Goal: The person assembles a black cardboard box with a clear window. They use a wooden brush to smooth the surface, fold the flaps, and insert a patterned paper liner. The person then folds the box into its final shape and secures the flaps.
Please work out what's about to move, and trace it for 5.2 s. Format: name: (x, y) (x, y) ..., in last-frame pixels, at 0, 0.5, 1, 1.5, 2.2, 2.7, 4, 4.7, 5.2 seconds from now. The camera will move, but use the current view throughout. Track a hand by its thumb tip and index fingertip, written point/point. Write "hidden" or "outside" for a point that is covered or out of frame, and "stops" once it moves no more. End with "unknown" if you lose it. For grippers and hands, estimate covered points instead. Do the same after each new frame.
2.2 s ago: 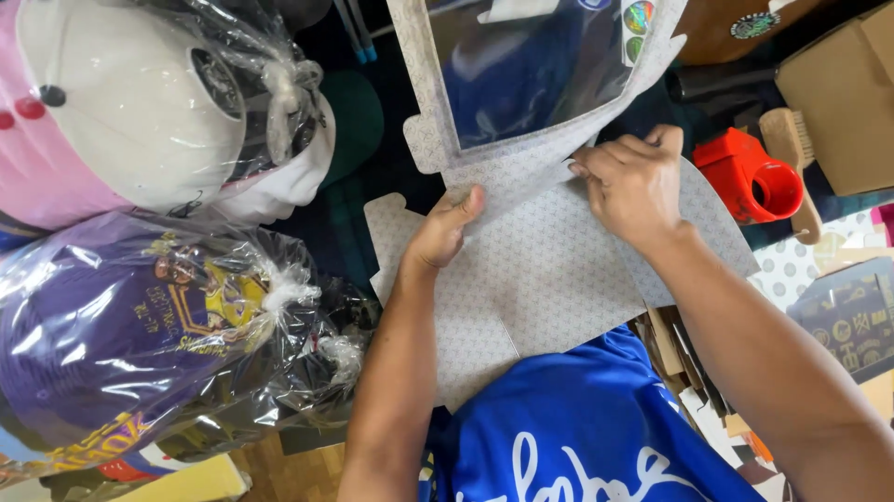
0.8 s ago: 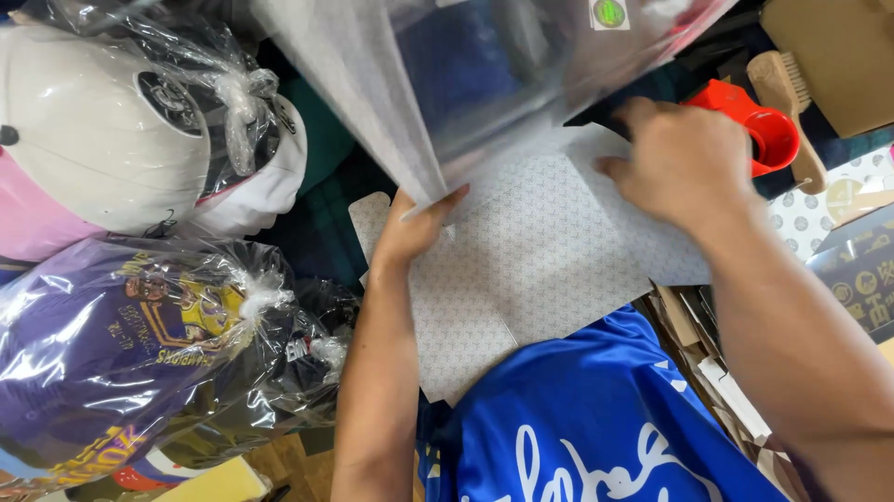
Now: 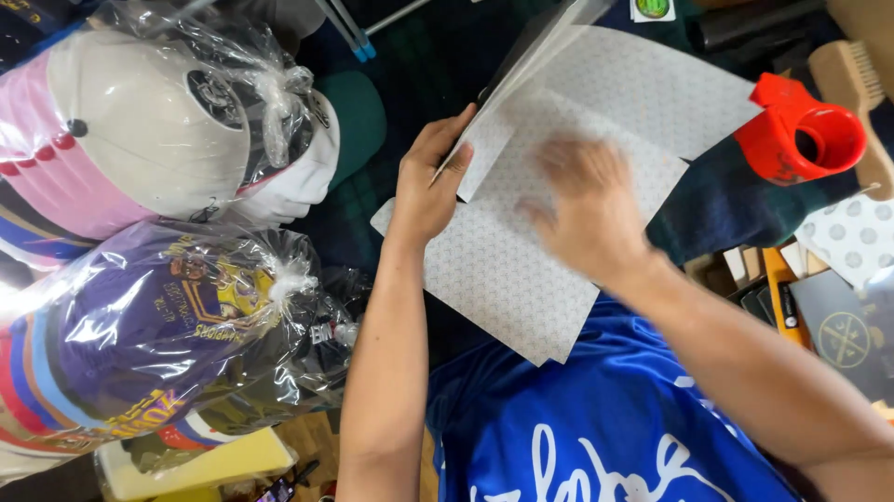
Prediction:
black cardboard box with clear window: (538, 160) (532, 156) (553, 171) (593, 177) (581, 170) (552, 184) (513, 131) (522, 137) (520, 127)
left hand: (468, 146)/(469, 114) (465, 146)/(449, 135) (411, 202)/(358, 179) (471, 245)/(477, 204) (482, 187)/(466, 186) (457, 168)/(375, 153) (463, 134)/(435, 128) (477, 160)/(468, 146) (491, 166)/(482, 157)
right hand: (520, 190)/(539, 144) (474, 180)/(490, 149) (487, 191)/(496, 147) (492, 166)/(487, 125) (502, 163)/(488, 128) (486, 187)/(493, 132) (463, 181)/(504, 161) (487, 196)/(508, 163) (483, 193)/(503, 193)

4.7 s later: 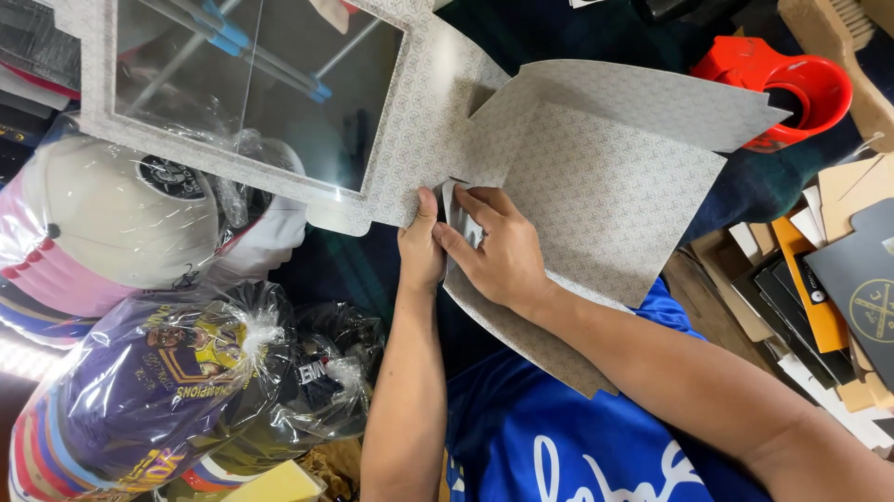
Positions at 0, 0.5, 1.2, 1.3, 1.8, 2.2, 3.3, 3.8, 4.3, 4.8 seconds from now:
black cardboard box with clear window: (468, 160) (466, 151) (444, 164) (443, 164) (445, 164) (448, 156) (448, 175) (456, 203) (458, 190) (439, 166)
left hand: (427, 191)/(424, 175) (445, 193)/(439, 184) (432, 206)/(448, 194) (426, 206)/(442, 191) (440, 204)/(451, 203) (441, 204)/(444, 195) (372, 191)/(375, 192) (394, 226)/(396, 205) (356, 229)/(402, 238) (306, 191)/(365, 170)
right hand: (438, 227)/(457, 190) (435, 224)/(458, 219) (468, 227)/(483, 234) (471, 229)/(486, 233) (474, 218)/(484, 233) (471, 209)/(488, 227) (488, 129)/(490, 40) (516, 141)/(525, 134) (497, 131)/(493, 119) (462, 52)/(511, 81)

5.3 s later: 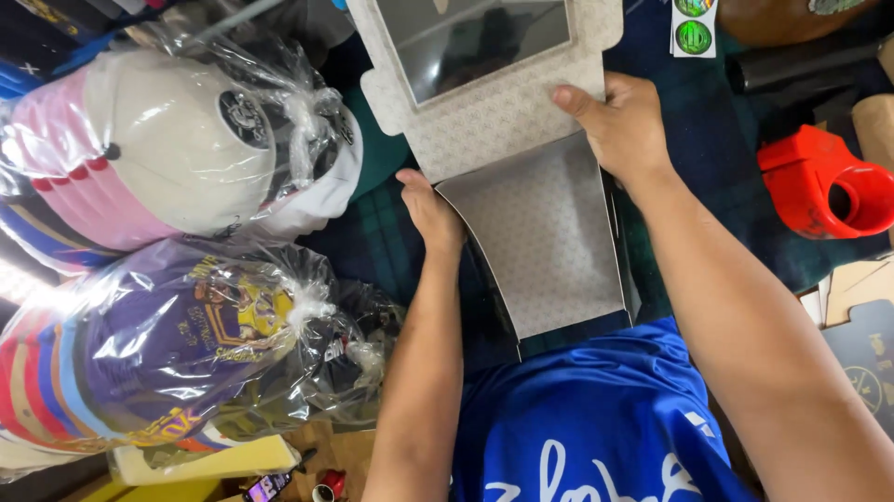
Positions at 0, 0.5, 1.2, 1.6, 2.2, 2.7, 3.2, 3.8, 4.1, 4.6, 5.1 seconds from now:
black cardboard box with clear window: (514, 167) (522, 171) (537, 204) (531, 197) (536, 218) (533, 218) (531, 203) (532, 199) (536, 196) stops
left hand: (400, 173)/(436, 201) (405, 167)/(439, 193) (509, 346)/(442, 299) (515, 329)/(455, 289) (471, 340)/(481, 334) (476, 342)/(447, 346) (481, 329)/(493, 333) (489, 330)/(469, 322) (496, 319)/(471, 329) (490, 323)/(488, 286) (490, 320)/(466, 282)
right hand: (555, 86)/(611, 118) (588, 74)/(615, 100) (621, 303)/(656, 305) (601, 315)/(635, 269) (635, 327)/(678, 285) (652, 319)/(686, 287) (624, 295)/(648, 311) (604, 303)/(653, 283) (601, 281)/(651, 287) (589, 282)/(626, 274) (530, 342)/(521, 323)

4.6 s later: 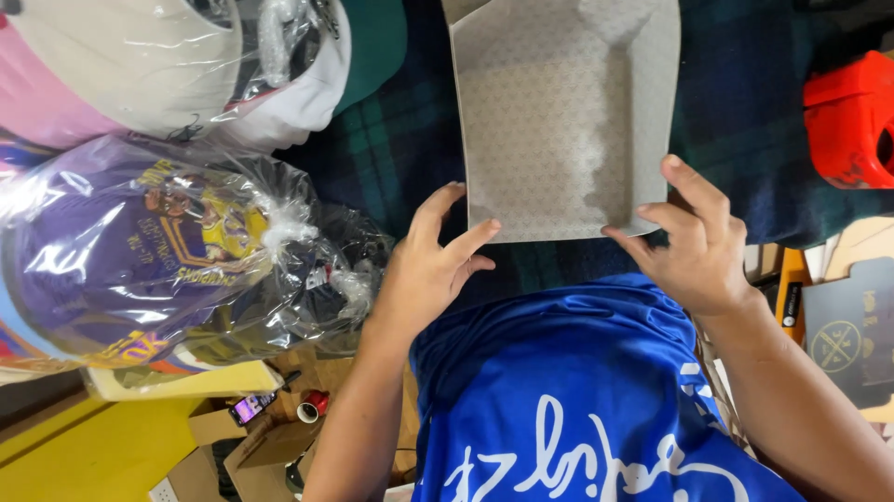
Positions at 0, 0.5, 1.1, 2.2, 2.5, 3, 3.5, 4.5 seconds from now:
black cardboard box with clear window: (559, 112) (565, 109) (568, 113) (545, 106) (572, 97) (570, 101) (555, 105) (602, 69)
left hand: (492, 258)/(494, 217) (492, 255)/(470, 211) (492, 240)/(460, 206) (468, 231)/(450, 202) (471, 225)/(461, 204) (468, 224)/(460, 206) (466, 221)/(449, 202) (479, 85)/(385, 27)
right hand: (607, 219)/(651, 211) (536, 280)/(530, 259) (478, 252)/(464, 228) (463, 237)/(463, 233) (481, 223)/(480, 229) (496, 248)/(483, 221) (629, 229)/(660, 238) (736, 156)/(792, 133)

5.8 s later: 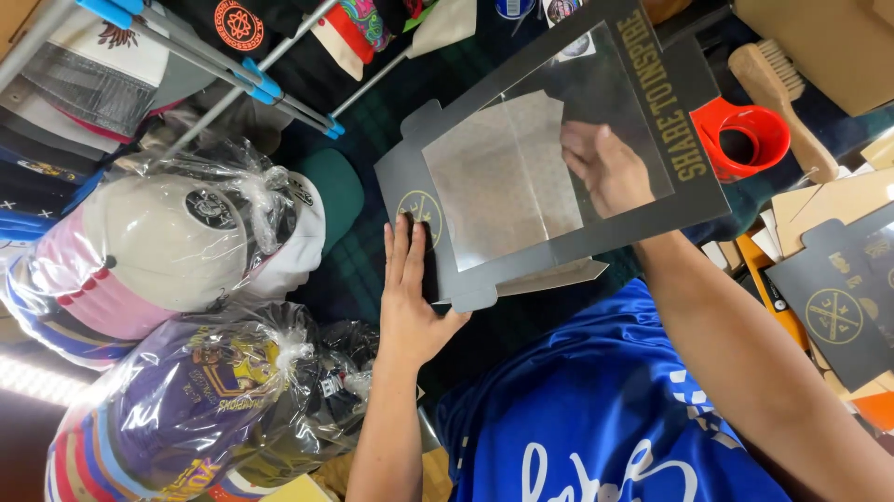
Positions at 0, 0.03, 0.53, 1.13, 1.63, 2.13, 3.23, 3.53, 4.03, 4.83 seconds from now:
black cardboard box with clear window: (531, 181) (532, 179) (539, 197) (530, 192) (530, 190) (517, 204) (473, 172) (513, 217) (529, 212) (530, 213)
left hand: (479, 295)/(415, 225) (481, 298)/(416, 225) (505, 339)/(443, 235) (489, 313)/(434, 230) (492, 314)/(438, 233) (429, 291)/(371, 245) (370, 236)/(357, 222) (386, 224)/(331, 218) (399, 225)/(339, 213) (385, 237)/(337, 218)
right hand: (604, 124)/(572, 119) (608, 123)/(573, 118) (569, 140)/(573, 115) (548, 128)/(543, 120) (550, 133)/(541, 124) (567, 169)/(570, 166) (477, 154)/(453, 115) (484, 168)/(503, 125) (471, 146)/(506, 137) (461, 134)/(479, 124)

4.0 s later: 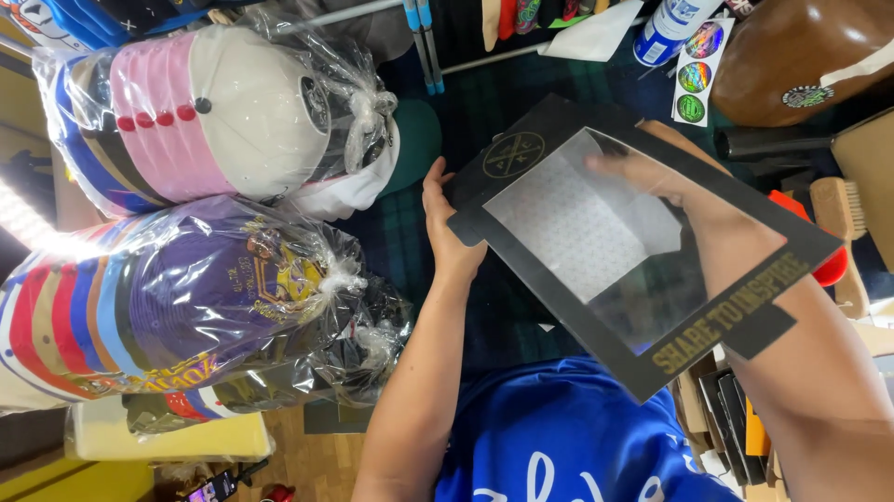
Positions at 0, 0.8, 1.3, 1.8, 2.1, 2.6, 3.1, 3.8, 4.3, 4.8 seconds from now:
black cardboard box with clear window: (622, 237) (616, 239) (631, 233) (612, 250) (601, 250) (610, 252) (613, 255) (606, 293) (622, 281) (621, 281)
left hand: (496, 198)/(437, 161) (481, 203)/(433, 166) (491, 209)/(452, 162) (507, 211)/(455, 167) (508, 211)/(456, 168) (503, 208)/(456, 172) (492, 203)/(465, 177) (480, 198)/(473, 192) stops
right hand: (587, 155)/(616, 161) (571, 140)/(584, 139) (602, 157)/(606, 156) (590, 216)/(605, 207) (538, 288)/(542, 279) (541, 270)/(523, 283) (552, 285)/(538, 284) (698, 213)/(692, 189) (665, 206)/(646, 179) (611, 178)/(611, 166)

